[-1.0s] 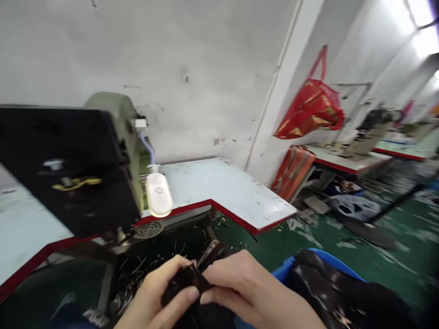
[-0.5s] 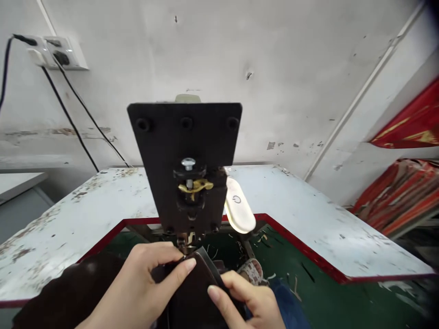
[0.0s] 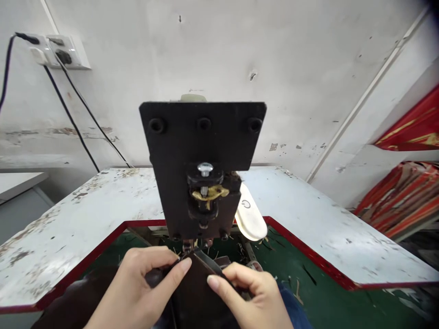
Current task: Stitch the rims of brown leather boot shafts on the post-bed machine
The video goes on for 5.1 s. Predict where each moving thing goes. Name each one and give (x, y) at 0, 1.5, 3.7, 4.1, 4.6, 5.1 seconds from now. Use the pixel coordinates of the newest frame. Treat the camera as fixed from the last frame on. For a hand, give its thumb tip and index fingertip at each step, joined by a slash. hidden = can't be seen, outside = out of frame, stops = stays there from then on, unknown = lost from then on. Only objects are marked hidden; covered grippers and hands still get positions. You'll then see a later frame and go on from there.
brown leather boot shaft: (195, 294) (189, 289) (210, 292) (211, 292) (187, 293) (175, 302)
left hand: (193, 260)/(183, 291) (170, 258)/(165, 268) (199, 263)/(186, 292) (194, 262)/(177, 300) (177, 257)/(147, 280) (189, 287)/(180, 274)
right hand: (208, 275)/(216, 299) (188, 260)/(188, 237) (208, 253)/(211, 244) (204, 248)/(206, 239) (216, 253)/(219, 245) (179, 268)/(185, 231)

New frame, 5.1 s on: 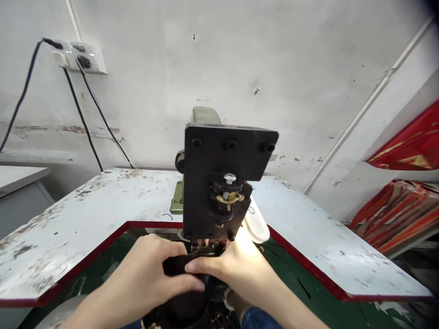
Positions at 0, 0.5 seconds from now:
brown leather boot shaft: (184, 297) (175, 293)
left hand: (197, 284)/(187, 272) (177, 264)/(161, 287)
right hand: (188, 265)/(193, 232) (200, 269)/(218, 281)

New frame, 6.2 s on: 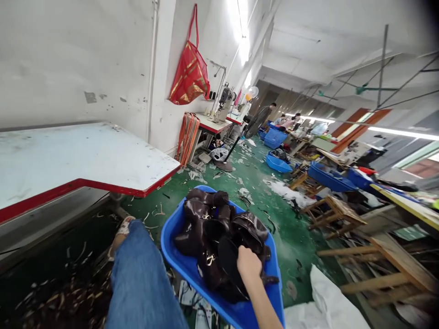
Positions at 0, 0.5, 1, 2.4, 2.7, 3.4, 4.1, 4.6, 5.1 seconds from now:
brown leather boot shaft: (241, 249) outside outside hidden hidden hidden hidden hidden hidden

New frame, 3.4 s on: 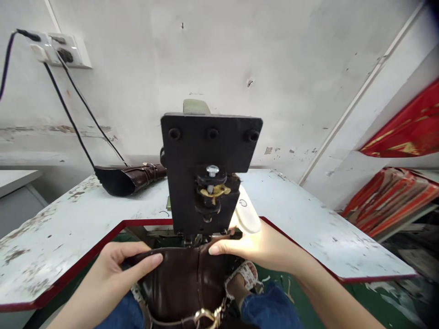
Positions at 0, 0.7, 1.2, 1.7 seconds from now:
brown leather boot shaft: (184, 288) (141, 281) (156, 288) (192, 286)
right hand: (213, 246)/(221, 234) (193, 262)/(194, 275) (194, 258)/(203, 272) (214, 262)/(217, 255)

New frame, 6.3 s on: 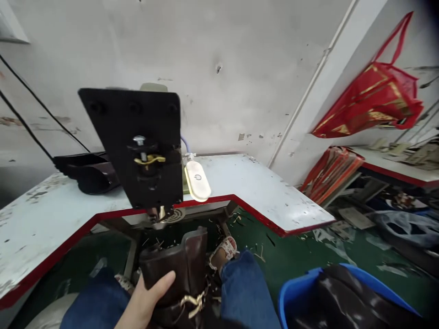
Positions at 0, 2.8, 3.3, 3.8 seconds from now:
brown leather boot shaft: (178, 279) (140, 248) (105, 252) (123, 256)

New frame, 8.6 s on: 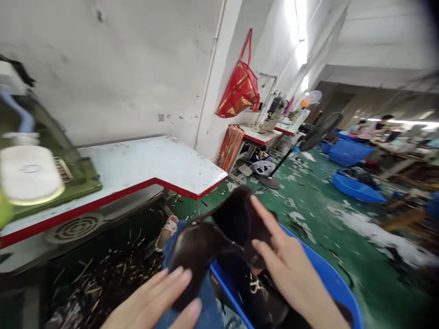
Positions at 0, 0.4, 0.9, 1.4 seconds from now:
brown leather boot shaft: (219, 239) (116, 282) (29, 305) outside
left hand: (194, 289)/(195, 265) (111, 280)/(112, 295) outside outside
right hand: (255, 237)/(256, 201) (125, 283)/(143, 267) (61, 264)/(96, 269) (40, 270)/(78, 276)

